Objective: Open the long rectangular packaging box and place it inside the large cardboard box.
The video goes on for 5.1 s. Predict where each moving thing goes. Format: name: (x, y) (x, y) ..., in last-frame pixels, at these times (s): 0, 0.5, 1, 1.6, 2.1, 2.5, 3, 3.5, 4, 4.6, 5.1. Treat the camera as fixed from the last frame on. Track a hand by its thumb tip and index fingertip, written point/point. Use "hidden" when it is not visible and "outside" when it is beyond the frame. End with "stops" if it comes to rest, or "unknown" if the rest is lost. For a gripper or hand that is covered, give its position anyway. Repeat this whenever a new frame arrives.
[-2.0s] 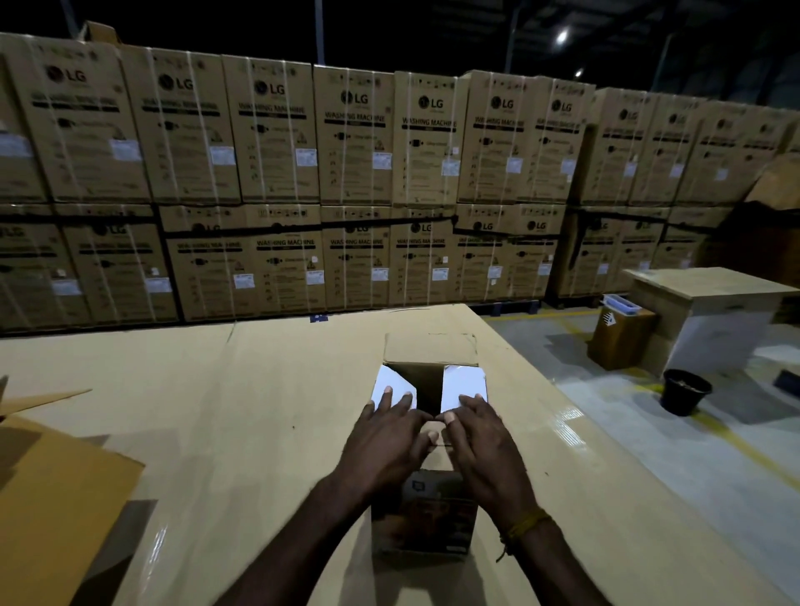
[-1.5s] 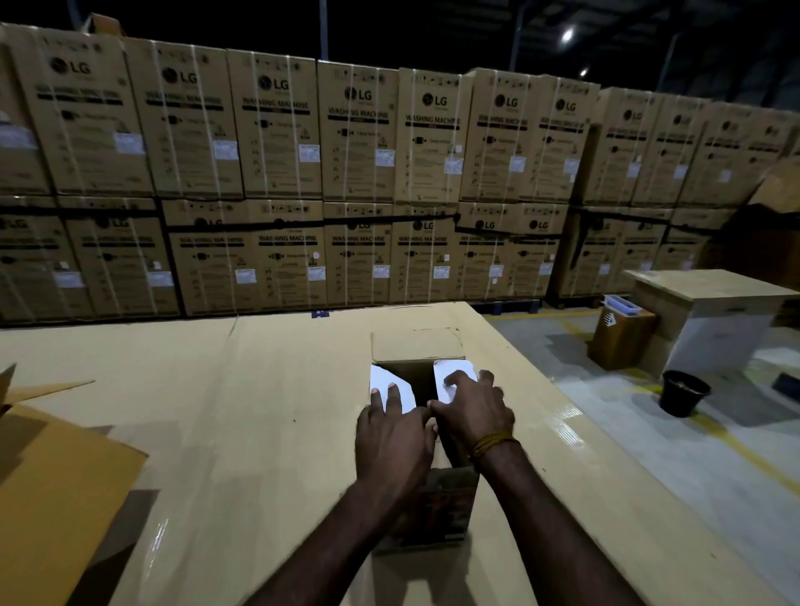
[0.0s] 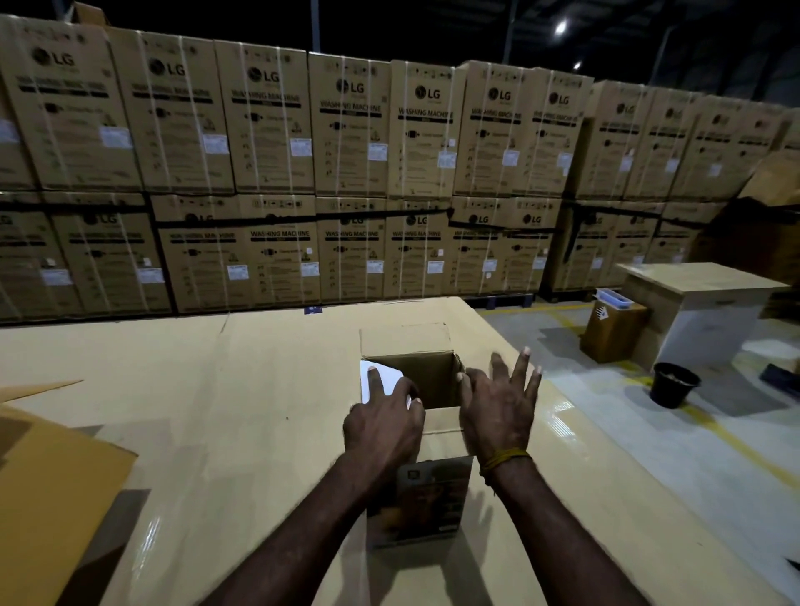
long rectangular packaging box: (418, 439) (417, 438) (414, 436) (419, 436) (428, 425) (432, 431) (417, 497) outside outside hidden hidden
left hand: (414, 398)/(413, 390) (397, 384)/(399, 360) (339, 391)/(336, 365) (414, 415)/(410, 405) (418, 433)/(418, 405) (426, 448)/(421, 437) (417, 562)/(420, 530) outside outside unknown
right hand: (469, 376)/(472, 377) (441, 406)/(445, 386) (439, 411)/(443, 400) (436, 414)/(439, 402) (444, 433)/(445, 409) (445, 453)/(450, 431) (427, 559)/(432, 534) outside outside unknown

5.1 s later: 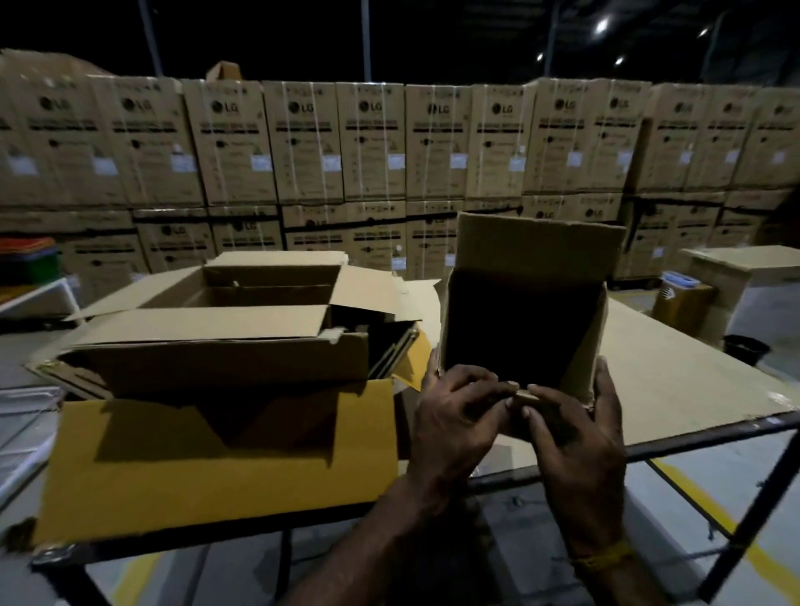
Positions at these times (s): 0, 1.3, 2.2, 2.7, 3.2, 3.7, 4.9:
long rectangular packaging box: (522, 331) (222, 197) (231, 264) (241, 286) (250, 291) (259, 298) (242, 290)
left hand: (499, 390)/(504, 376) (224, 208)/(230, 201) (236, 256)/(244, 258) (251, 293)/(256, 297) (245, 290)/(259, 282) (252, 312)/(269, 282) (234, 281)/(242, 264)
right hand: (523, 409)/(525, 382) (250, 224)/(255, 208) (252, 269)/(259, 264) (260, 295)/(263, 295) (267, 297)/(276, 292) (260, 298)/(276, 301) (270, 282)/(284, 270)

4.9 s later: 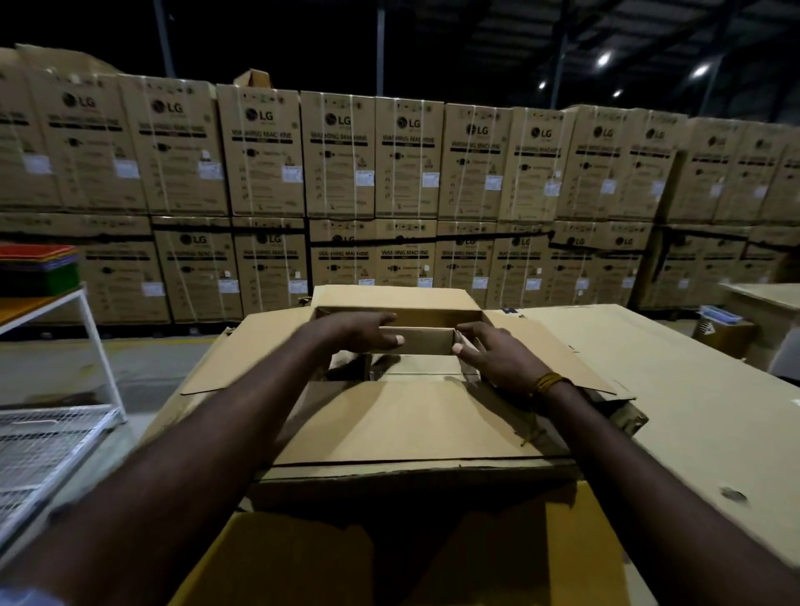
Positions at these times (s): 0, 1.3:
long rectangular packaging box: (419, 354) (426, 379)
left hand: (399, 339)/(395, 312) (525, 477)/(495, 410)
right hand: (454, 344)/(458, 325) (590, 487)/(579, 444)

